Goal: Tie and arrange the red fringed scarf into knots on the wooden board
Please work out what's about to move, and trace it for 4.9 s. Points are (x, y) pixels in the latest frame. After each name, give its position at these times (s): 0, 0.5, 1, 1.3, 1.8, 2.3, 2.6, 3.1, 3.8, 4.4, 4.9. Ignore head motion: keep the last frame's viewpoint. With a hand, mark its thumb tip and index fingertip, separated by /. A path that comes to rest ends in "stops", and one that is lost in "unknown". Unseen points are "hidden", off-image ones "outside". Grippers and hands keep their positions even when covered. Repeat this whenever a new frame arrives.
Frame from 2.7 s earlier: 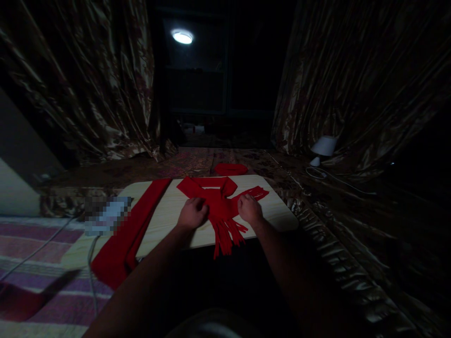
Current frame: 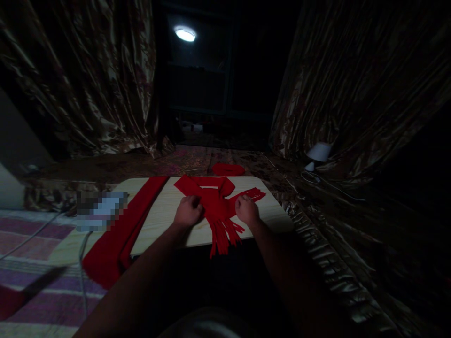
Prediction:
left hand: (200, 205)/(201, 199) (204, 201)/(201, 201) (197, 203)/(201, 200) (198, 203)/(201, 200) (201, 203)/(201, 200) (205, 204)/(200, 201) (201, 205)/(200, 202) (199, 204)/(199, 203) (194, 205)/(199, 200) (192, 199)/(193, 200) (190, 200)/(189, 195)
right hand: (238, 201)/(237, 203) (235, 198)/(234, 201) (206, 216)/(210, 208) (209, 215)/(210, 207) (211, 214)/(210, 207) (221, 192)/(219, 192) (234, 174)/(232, 174) (234, 184)/(231, 177) (208, 215)/(211, 213) (231, 209)/(228, 211) (236, 208)/(232, 204)

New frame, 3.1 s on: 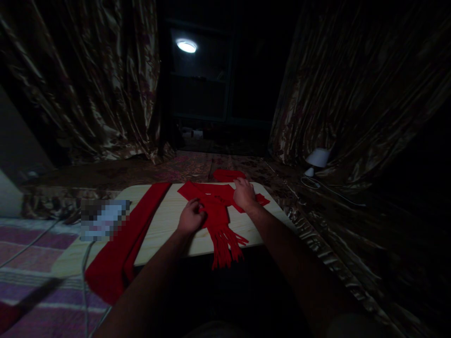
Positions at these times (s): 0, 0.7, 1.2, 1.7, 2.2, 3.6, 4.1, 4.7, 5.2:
red fringed scarf: (215, 207) (215, 203) (217, 207) (219, 205) (215, 207) (221, 199) (216, 195) (216, 191) (217, 191)
left hand: (202, 212)/(203, 210) (197, 213)/(203, 208) (195, 206)/(196, 207) (193, 207)/(193, 202) (206, 210)/(204, 207) (184, 202)/(186, 198) (187, 198)/(189, 196) (195, 206)/(196, 204) (190, 208)/(189, 200)
right hand: (237, 191)/(234, 183) (212, 223)/(215, 220) (235, 216)/(231, 219) (240, 215)/(235, 211) (221, 209)/(221, 209) (265, 173)/(261, 177) (251, 189)/(250, 181) (240, 208)/(239, 200) (236, 206)/(240, 198)

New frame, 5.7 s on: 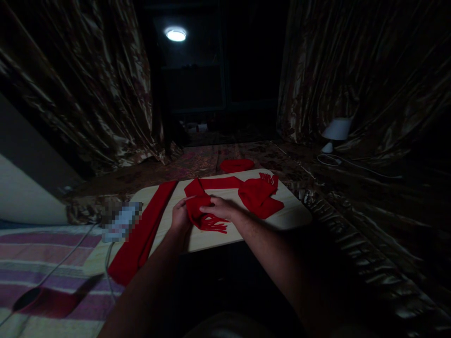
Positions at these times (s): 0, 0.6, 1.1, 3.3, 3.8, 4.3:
left hand: (196, 203)/(194, 197) (190, 205)/(190, 195) (200, 205)/(201, 199) (208, 206)/(207, 202) stops
right hand: (198, 208)/(200, 206) (204, 223)/(204, 215) (221, 213)/(222, 208) (256, 192)/(267, 194) unknown

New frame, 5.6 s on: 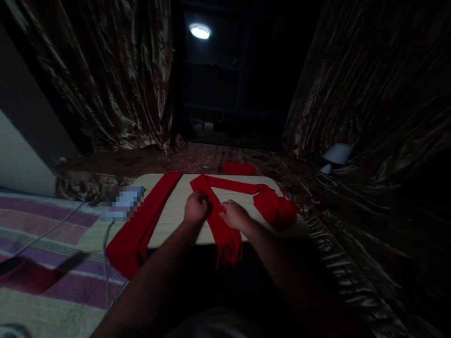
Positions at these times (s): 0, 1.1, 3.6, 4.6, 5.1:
right hand: (221, 214)/(220, 207) (221, 217)/(223, 212) (214, 227)/(217, 226) (222, 253)/(223, 261) (229, 231)/(233, 234)

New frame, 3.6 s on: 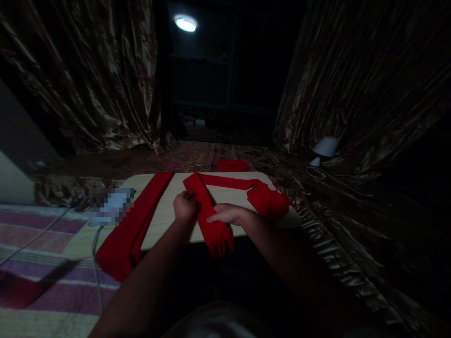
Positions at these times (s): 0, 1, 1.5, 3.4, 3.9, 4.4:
right hand: (209, 224)/(211, 223) (218, 249)/(219, 256) (224, 227)/(228, 229) (220, 198)/(224, 186) (219, 195)/(223, 185) (220, 193)/(227, 183)

